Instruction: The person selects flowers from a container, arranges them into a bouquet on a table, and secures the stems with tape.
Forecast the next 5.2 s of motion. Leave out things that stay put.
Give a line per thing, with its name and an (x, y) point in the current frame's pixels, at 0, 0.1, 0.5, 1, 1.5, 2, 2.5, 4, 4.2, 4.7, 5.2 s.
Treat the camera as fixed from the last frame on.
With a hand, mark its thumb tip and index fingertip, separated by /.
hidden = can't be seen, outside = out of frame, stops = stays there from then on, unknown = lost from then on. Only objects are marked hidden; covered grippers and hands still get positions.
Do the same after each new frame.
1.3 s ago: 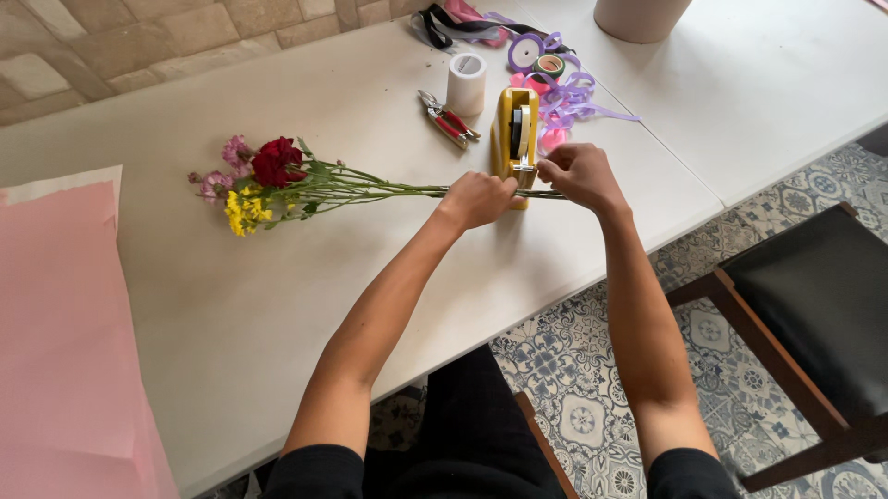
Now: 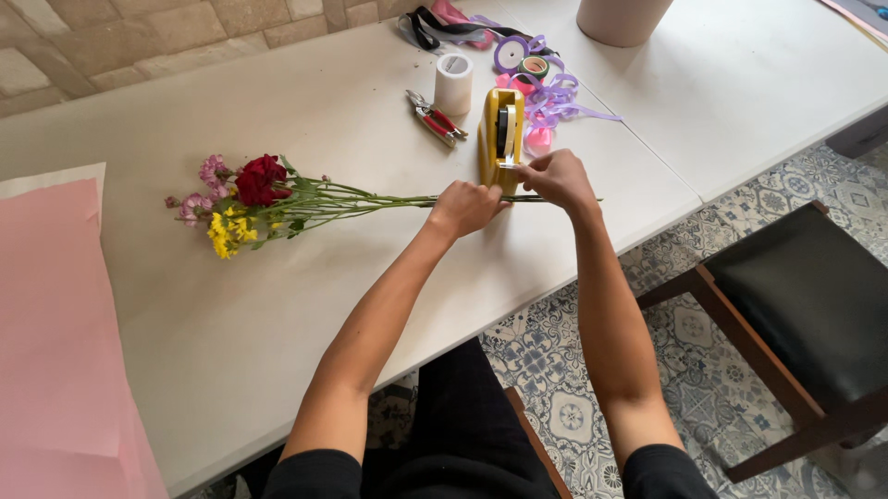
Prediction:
bouquet of red, yellow and pink flowers: (340, 202) (341, 203) (341, 205) (332, 218) (269, 207) (197, 266) (176, 287) (167, 211) (204, 216) (237, 209) (231, 212)
strip of clear tape: (511, 166) (508, 166) (509, 194) (500, 206) (488, 221) hidden hidden hidden hidden hidden hidden
left hand: (502, 202)/(487, 201) (501, 202)/(487, 203) (489, 208)/(487, 210) (491, 227)/(495, 221) (466, 202)/(459, 197) (391, 230)/(398, 212) (355, 248)/(354, 241) (204, 218)/(194, 205) (239, 232)/(224, 204) (257, 254)/(257, 234) (255, 257)/(260, 239)
right hand: (517, 171)/(518, 181) (514, 169)/(515, 180) (506, 185)/(510, 185) (503, 219)/(499, 215) (480, 235)/(477, 253) (391, 233)/(392, 237) (366, 247)/(366, 253) (343, 359)/(342, 322) (306, 267)/(299, 244) (258, 230)/(250, 221) (261, 234)/(253, 218)

